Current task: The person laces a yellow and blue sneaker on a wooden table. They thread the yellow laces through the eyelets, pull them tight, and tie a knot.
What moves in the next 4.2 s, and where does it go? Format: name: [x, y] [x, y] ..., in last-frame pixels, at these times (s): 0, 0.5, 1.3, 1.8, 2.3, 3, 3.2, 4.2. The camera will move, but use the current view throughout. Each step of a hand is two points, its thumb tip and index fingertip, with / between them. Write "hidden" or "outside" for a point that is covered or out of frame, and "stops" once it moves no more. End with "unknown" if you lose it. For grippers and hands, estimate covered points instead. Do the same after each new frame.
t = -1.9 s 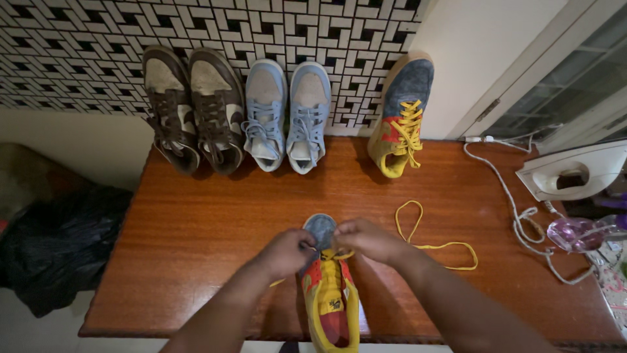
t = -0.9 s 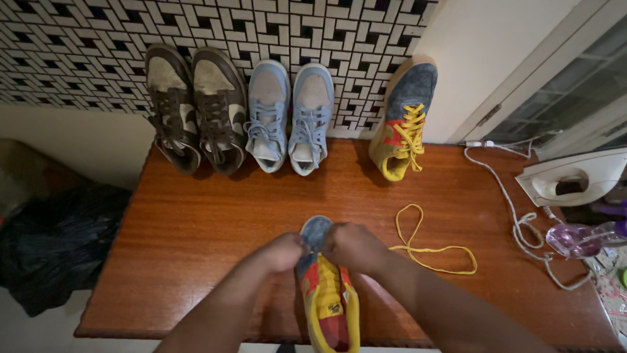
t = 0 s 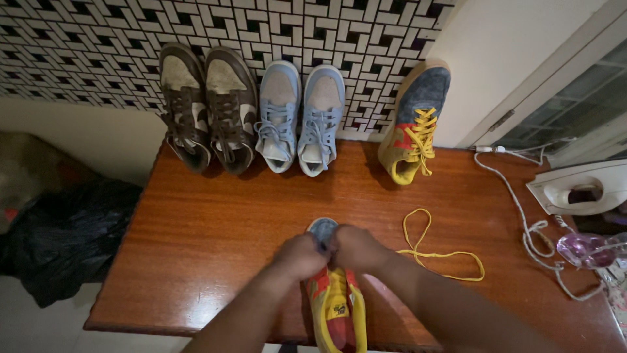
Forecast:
left hand: [328, 258]/[318, 252] [320, 257]/[317, 255] [317, 257]/[317, 251] [313, 254]/[314, 256] [323, 255]/[322, 248] [318, 256]/[317, 254] [318, 255]/[316, 254] [314, 238]/[315, 244]
right hand: [334, 266]/[333, 254] [334, 260]/[336, 250] [339, 254]/[333, 246] [338, 254]/[332, 246] [333, 251]/[326, 244] [331, 257]/[325, 248] [332, 250]/[327, 246] [321, 248]/[317, 244]

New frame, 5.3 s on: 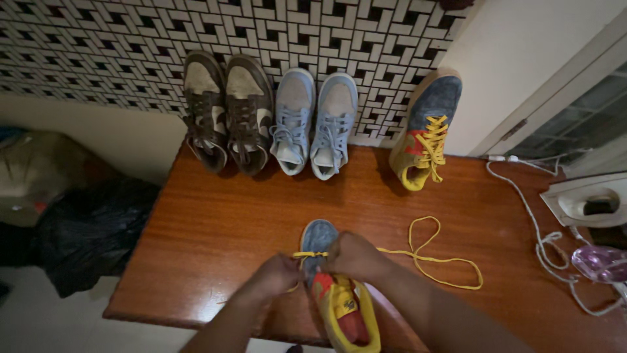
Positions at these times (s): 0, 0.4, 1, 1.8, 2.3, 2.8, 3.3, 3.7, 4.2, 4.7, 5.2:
yellow shoelace: [413, 255] [410, 252] [389, 251] [409, 254] [406, 254] [415, 256] [365, 253] [377, 238] [374, 233] [376, 229] [391, 253]
left hand: [304, 272]/[300, 279] [282, 266]/[285, 269] [213, 258]/[206, 252] [332, 262]/[320, 245] [331, 258]/[324, 237] [329, 260]/[324, 237] [329, 261]/[326, 241] [315, 240]/[310, 260] [326, 238]/[327, 240] [297, 177]/[303, 181] [354, 112]/[365, 112]
right hand: [322, 272]/[333, 269] [325, 266]/[331, 266] [339, 259]/[349, 263] [348, 257]/[346, 244] [338, 256]/[341, 245] [354, 251]/[351, 246] [382, 257]/[381, 261] [386, 248]/[379, 252] [360, 237]/[363, 242] [415, 194]/[402, 192] [480, 117]/[455, 122]

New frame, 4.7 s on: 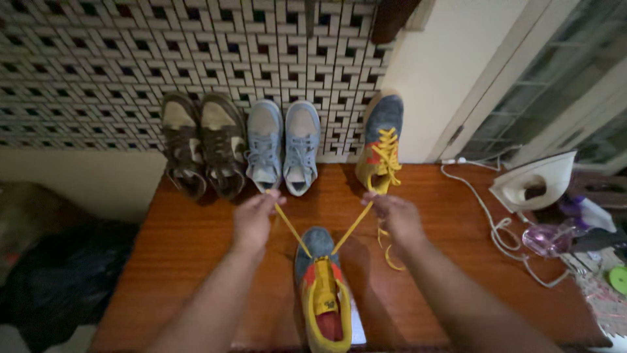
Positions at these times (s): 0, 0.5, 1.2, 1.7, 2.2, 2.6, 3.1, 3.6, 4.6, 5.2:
yellow shoelace: [348, 232] [352, 241] [415, 198] [341, 252] [333, 252] [327, 261] [338, 254] stops
left hand: [275, 194]/[281, 198] [310, 132]/[319, 132] [316, 283]/[312, 278] [209, 213]/[194, 203] [301, 252]/[303, 248] [321, 263]/[310, 243] [328, 262]/[328, 254] [327, 261]/[329, 252] [329, 261]/[332, 249] [323, 260]/[329, 249]
right hand: [376, 197]/[366, 198] [395, 126]/[382, 133] [525, 101]/[513, 100] [453, 195]/[442, 201] [346, 247]/[346, 235] [332, 260]/[331, 246] [341, 258]/[344, 246] [338, 266]/[342, 245] [339, 263]/[345, 251] [339, 263]/[347, 254]

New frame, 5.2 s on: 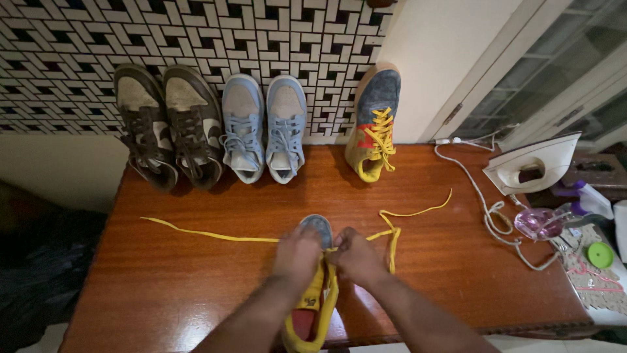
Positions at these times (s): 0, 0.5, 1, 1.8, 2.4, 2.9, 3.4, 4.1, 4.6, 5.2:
yellow shoelace: [330, 250] [372, 237] [329, 251] [310, 241] [316, 236] [318, 246] [319, 248] [324, 247] [303, 243] [299, 243]
left hand: [311, 253]/[317, 241] [325, 251]/[328, 243] [306, 250]/[315, 239] [311, 259]/[304, 230] [308, 261]/[304, 236] [305, 254]/[302, 249] [306, 247]/[302, 247] [301, 248]/[302, 245] [278, 239]/[280, 233] [251, 232]/[247, 224]
right hand: [328, 257]/[337, 246] [333, 259]/[336, 245] [330, 257]/[339, 248] [324, 246]/[323, 246] [314, 243]/[309, 237] [311, 260]/[311, 250] [314, 253]/[314, 247] stops

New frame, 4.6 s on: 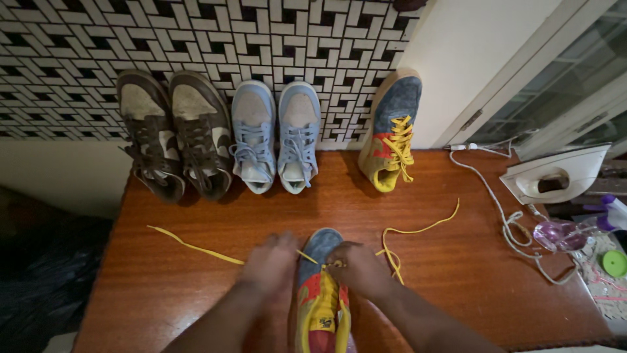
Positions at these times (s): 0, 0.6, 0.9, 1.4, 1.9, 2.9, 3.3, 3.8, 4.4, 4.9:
yellow shoelace: [313, 260] [309, 260] [312, 259] [339, 261] [346, 268] outside hidden hidden [352, 292] [314, 259]
left hand: [286, 255]/[289, 248] [258, 248]/[254, 239] [278, 254]/[269, 260] [307, 250]/[308, 255] [227, 187]/[238, 186] unknown
right hand: [329, 271]/[329, 262] [328, 271]/[329, 263] [356, 249]/[353, 257] [344, 254]/[348, 256] [411, 194]/[399, 196] unknown

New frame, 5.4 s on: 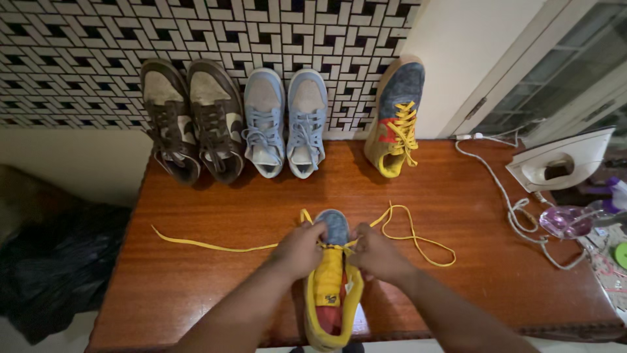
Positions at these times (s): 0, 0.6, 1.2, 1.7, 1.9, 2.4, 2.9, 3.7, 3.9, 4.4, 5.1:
yellow shoelace: [334, 246] [352, 239] [346, 236] [345, 238] [345, 237] [341, 239] [335, 242] [338, 249] [340, 244] stops
left hand: [317, 249]/[324, 237] [335, 240]/[339, 236] [328, 245]/[335, 226] [320, 244]/[328, 233] [324, 245]/[336, 227] [323, 247]/[331, 234] [315, 249]/[319, 233] [324, 251]/[332, 247] [330, 252]/[331, 249] [332, 249]/[328, 249] [327, 251]/[323, 246]
right hand: [349, 259]/[352, 239] [347, 255]/[348, 239] [347, 249]/[349, 233] [344, 243]/[351, 233] [345, 245]/[350, 233] [344, 248]/[348, 234] [344, 249]/[347, 236] [344, 244]/[339, 237] [347, 250]/[344, 234] [346, 251]/[344, 234] [343, 252]/[336, 236]

